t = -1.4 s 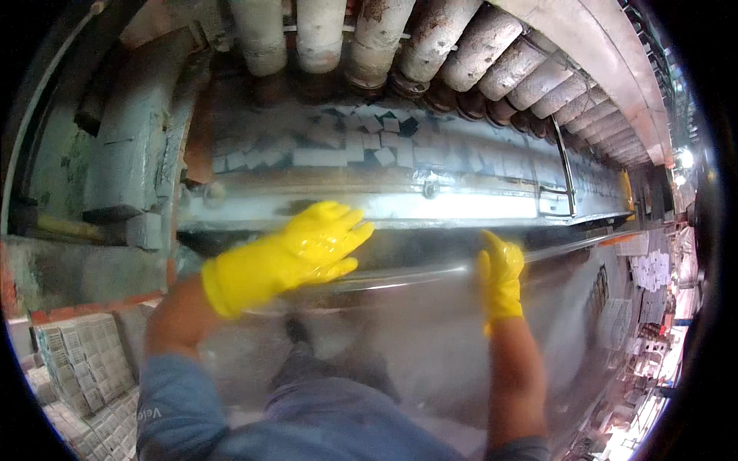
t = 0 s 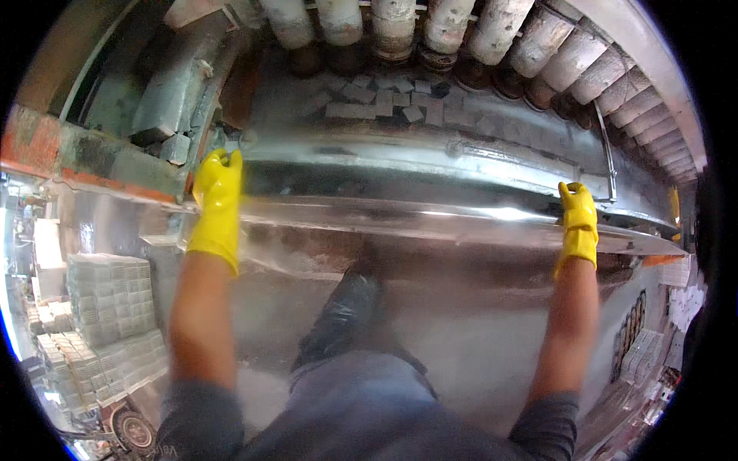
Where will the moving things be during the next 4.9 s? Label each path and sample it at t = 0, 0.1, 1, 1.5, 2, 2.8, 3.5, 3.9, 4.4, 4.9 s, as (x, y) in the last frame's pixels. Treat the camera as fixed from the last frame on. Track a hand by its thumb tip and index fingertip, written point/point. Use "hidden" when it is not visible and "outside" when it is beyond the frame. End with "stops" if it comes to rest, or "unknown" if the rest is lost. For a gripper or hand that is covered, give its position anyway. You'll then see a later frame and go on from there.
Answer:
left hand: (237, 153)/(224, 153) (234, 153)/(221, 153) (230, 148)/(217, 149) (213, 131)/(200, 133) (214, 121)/(200, 125) (206, 148)/(196, 148) (205, 162)/(192, 162) (204, 175)/(191, 173) (203, 186)/(191, 185) (202, 196)/(190, 194)
right hand: (562, 183)/(569, 187) (557, 181)/(564, 187) (551, 168)/(559, 180) (542, 150)/(550, 162) (540, 141)/(548, 152) (544, 170)/(551, 177) (543, 183)/(551, 191) (545, 200)/(553, 205) (545, 212)/(554, 215) (546, 226)/(554, 226)

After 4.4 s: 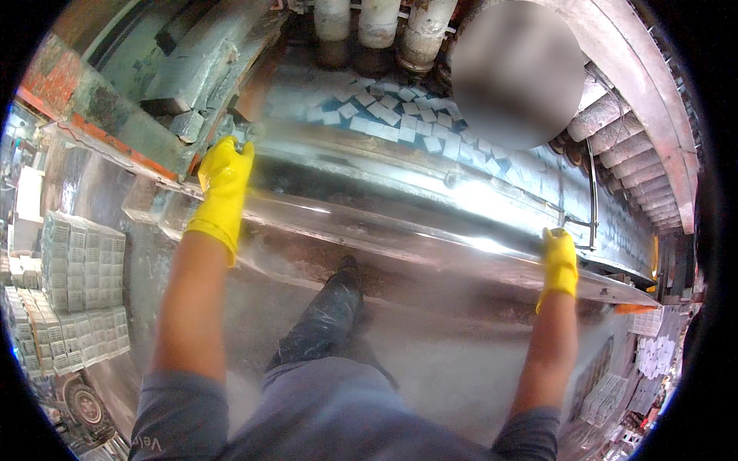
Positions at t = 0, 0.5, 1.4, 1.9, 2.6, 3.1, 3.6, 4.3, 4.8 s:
left hand: (249, 143)/(234, 141) (247, 153)/(230, 149) (239, 131)/(224, 130) (238, 124)/(223, 121) (244, 100)/(228, 99) (252, 88)/(235, 89) (249, 93)/(232, 94) (233, 118)/(218, 116) (239, 126)/(224, 124)
right hand: (544, 228)/(550, 232) (544, 239)/(549, 241) (543, 217)/(549, 219) (544, 207)/(550, 209) (542, 178)/(548, 184) (543, 168)/(550, 176) (542, 173)/(549, 179) (542, 199)/(548, 202) (544, 213)/(554, 215)

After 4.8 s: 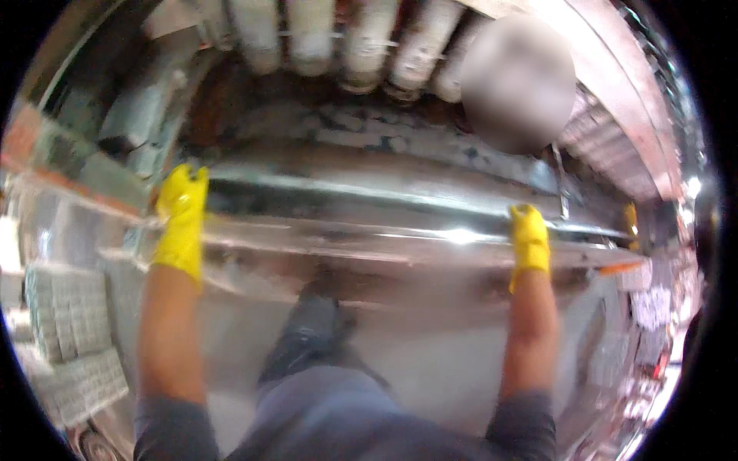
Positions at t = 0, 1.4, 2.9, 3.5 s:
left hand: (202, 169)/(187, 166) (219, 173)/(204, 173) (217, 154)/(199, 155) (220, 135)/(200, 138)
right hand: (511, 208)/(521, 208) (508, 207)/(517, 208) (507, 180)/(517, 181) (507, 165)/(515, 169)

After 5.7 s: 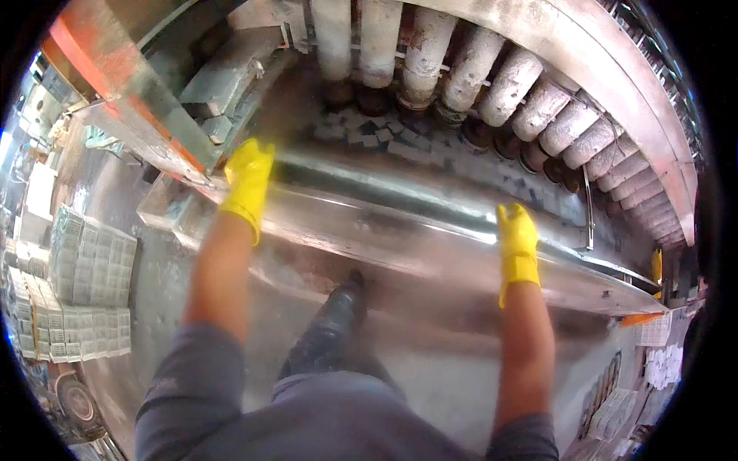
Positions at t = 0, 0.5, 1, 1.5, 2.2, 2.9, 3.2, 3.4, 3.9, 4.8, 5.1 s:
left hand: (271, 146)/(254, 142) (280, 150)/(260, 148) (295, 164)/(283, 156) (308, 179)/(302, 164) (305, 176)/(298, 161) (308, 160)/(302, 146) (308, 151)/(304, 139) (310, 142)/(306, 128) (318, 129)/(314, 119) (317, 108)/(310, 103) (312, 111)/(308, 108)
right hand: (499, 207)/(512, 205) (506, 213)/(516, 214) (521, 213)/(530, 215) (527, 219)/(535, 220) (523, 225)/(533, 234) (524, 210)/(539, 219) (523, 201)/(538, 212) (521, 190)/(535, 202) (518, 171)/(531, 183) (517, 200)/(531, 210) (516, 210)/(529, 219)

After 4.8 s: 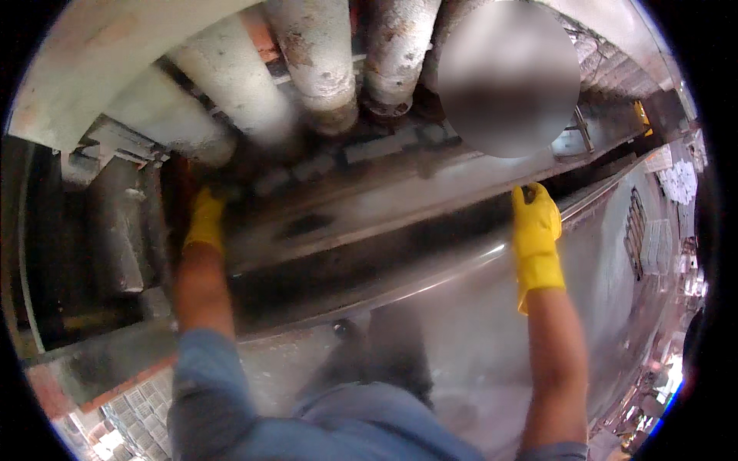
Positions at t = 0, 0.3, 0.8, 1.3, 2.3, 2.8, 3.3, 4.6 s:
left hand: (225, 187)/(214, 182) (223, 192)/(217, 190) (254, 216)/(250, 205) (260, 238)/(255, 222) (349, 340)/(351, 305) (260, 350)/(251, 338) (237, 280)/(223, 264) unknown
right hand: (517, 188)/(532, 185) (519, 200)/(534, 197) (524, 216)/(540, 209) (524, 226)/(540, 220) (521, 218)/(538, 212) (521, 212)/(538, 205) (518, 209)/(535, 202) (505, 171)/(520, 168)

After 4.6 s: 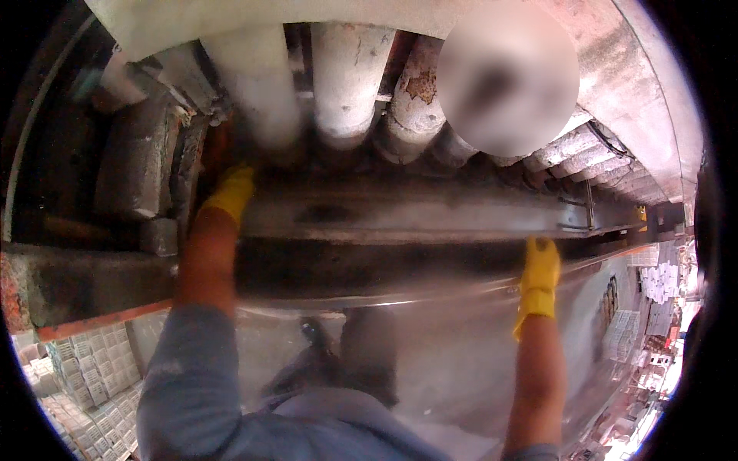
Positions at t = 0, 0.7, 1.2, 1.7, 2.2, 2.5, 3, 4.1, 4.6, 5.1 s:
right hand: (531, 236)/(541, 237) (531, 238)/(540, 241) (528, 265)/(540, 264) (530, 274)/(541, 272) (530, 292)/(541, 290) (530, 300)/(539, 298) (530, 309)/(540, 307) (529, 286)/(540, 284) (530, 280)/(540, 280) (528, 254)/(537, 257)

